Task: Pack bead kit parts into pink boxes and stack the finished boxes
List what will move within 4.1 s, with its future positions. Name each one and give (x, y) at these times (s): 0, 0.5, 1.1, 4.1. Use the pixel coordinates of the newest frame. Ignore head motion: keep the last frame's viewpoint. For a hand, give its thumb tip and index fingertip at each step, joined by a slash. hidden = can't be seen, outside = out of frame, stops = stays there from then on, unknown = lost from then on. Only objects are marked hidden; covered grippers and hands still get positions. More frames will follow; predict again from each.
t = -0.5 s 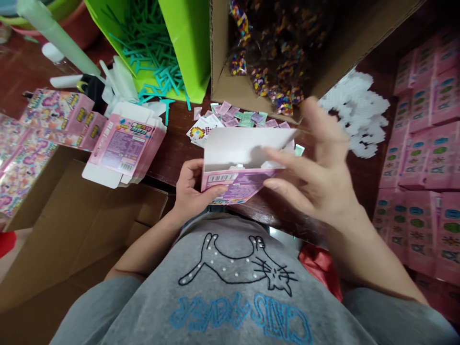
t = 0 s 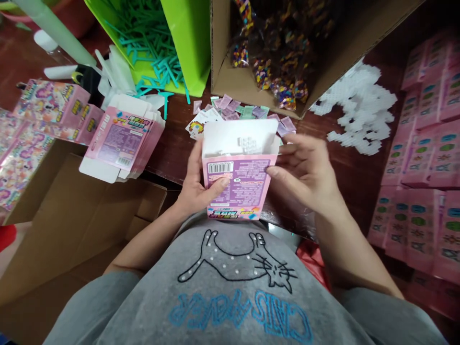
pink bead kit box: (239, 177) (235, 189) (234, 198) hidden
pink bead kit box: (119, 139) (119, 139) (119, 139) (115, 129)
white bead pegboard: (247, 145) (246, 159) hidden hidden
left hand: (227, 186)/(208, 148) (213, 172)/(211, 163) (213, 173)/(213, 165) (78, 123)/(52, 103)
right hand: (265, 178)/(271, 144) (253, 179)/(253, 153) (254, 179)/(253, 165) (269, 163)/(274, 149)

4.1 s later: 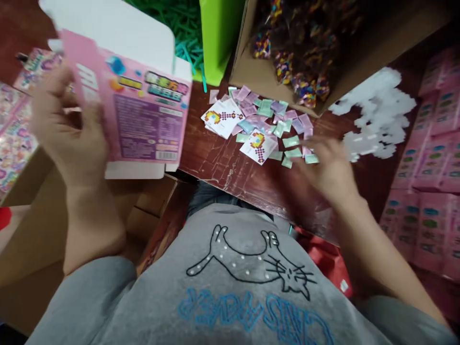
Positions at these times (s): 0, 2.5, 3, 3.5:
pink bead kit box: (133, 105) (246, 176) stops
left hand: (96, 93)/(65, 67) (233, 204)/(233, 204) (234, 199)/(238, 204) (232, 206)/(238, 203)
right hand: (289, 156)/(294, 143) (241, 245)/(241, 249) unknown

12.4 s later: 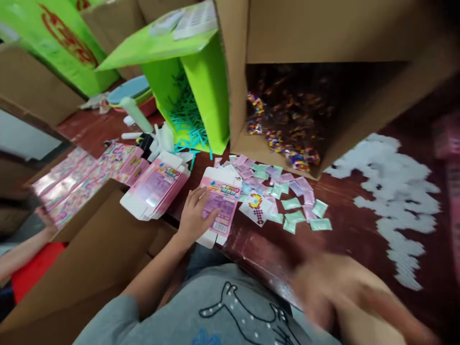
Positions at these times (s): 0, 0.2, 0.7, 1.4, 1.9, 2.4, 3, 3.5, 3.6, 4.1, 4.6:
pink bead kit box: (218, 204) (216, 200) (217, 204) (272, 196) (268, 223) (273, 224) (233, 214) (235, 217) (240, 218) (248, 224) (246, 229)
bead pattern card: (256, 206) (256, 206) (256, 206) hidden hidden hidden (258, 206) (290, 172) (289, 173) (312, 205) (388, 235)
clear bag of colored beads: hidden hidden hidden hidden hidden hidden hidden (287, 156) (285, 158) (307, 191) (378, 218)
left hand: (219, 207)/(214, 191) (226, 207)/(202, 184) (212, 195)/(192, 180) (259, 188)/(254, 184) (254, 195)/(254, 196) (263, 199)/(257, 198) (203, 193)/(194, 197) (207, 201)/(201, 200) (212, 204)/(207, 201) (228, 219)/(229, 200) (246, 228)/(270, 211)
right hand: (291, 239)/(273, 224) (226, 201)/(224, 187) (209, 184)/(210, 174) (295, 194)/(316, 166) (293, 215)/(289, 207) (291, 206)/(289, 207) (257, 203)/(258, 199) (293, 171)/(292, 169) (291, 171)/(293, 168) (311, 202)/(312, 193) (377, 236)/(409, 238)

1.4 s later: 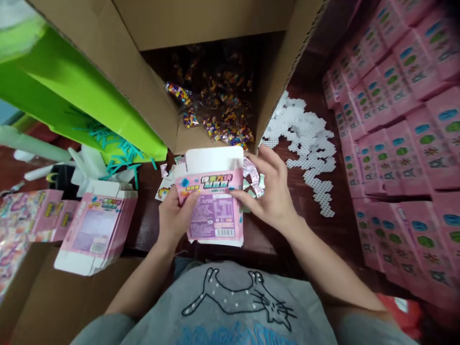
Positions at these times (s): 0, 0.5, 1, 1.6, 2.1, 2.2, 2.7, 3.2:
pink bead kit box: (212, 201) (217, 227) (218, 231) (190, 228) (194, 227) (199, 227) (209, 228) (208, 234)
bead pattern card: hidden hidden hidden (216, 203) (231, 163) (231, 163) (250, 193) (310, 187)
clear bag of colored beads: hidden hidden hidden hidden (224, 148) (224, 151) (242, 182) (302, 176)
left hand: (201, 196)/(198, 192) (201, 203)/(204, 202) (207, 206)/(203, 205) (151, 221)/(145, 226) (160, 225)/(158, 222) (167, 226)/(164, 221) (191, 231)/(185, 211) (208, 232)/(224, 207)
right hand: (227, 196)/(236, 163) (238, 207)/(234, 200) (231, 203)/(232, 203) (213, 201)/(213, 197) (232, 162)/(233, 158) (232, 162)/(234, 157) (247, 192)/(247, 181) (304, 191)/(321, 184)

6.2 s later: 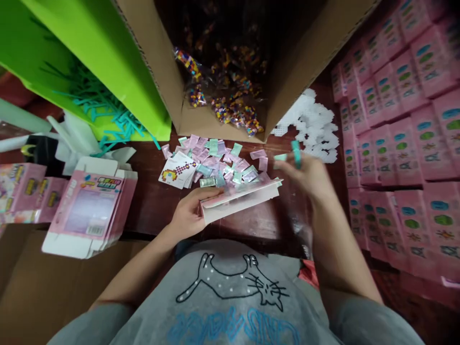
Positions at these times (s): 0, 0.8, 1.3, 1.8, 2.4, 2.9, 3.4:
pink bead kit box: (239, 200) (245, 200) (239, 227) (242, 234) (245, 241) hidden hidden
pink bead kit box: (86, 206) (86, 206) (86, 206) (86, 206) hidden hidden (64, 213)
teal plastic tweezers: (296, 153) (237, 197) hidden hidden hidden hidden hidden
left hand: (222, 212)/(221, 193) (232, 220)/(224, 196) (222, 211)/(225, 204) (225, 208)/(220, 204) (227, 214)/(225, 210) unknown
right hand: (272, 161)/(282, 166) (277, 190)/(265, 171) (260, 216)/(256, 206) (253, 209)/(255, 208) (266, 221)/(268, 220) unknown

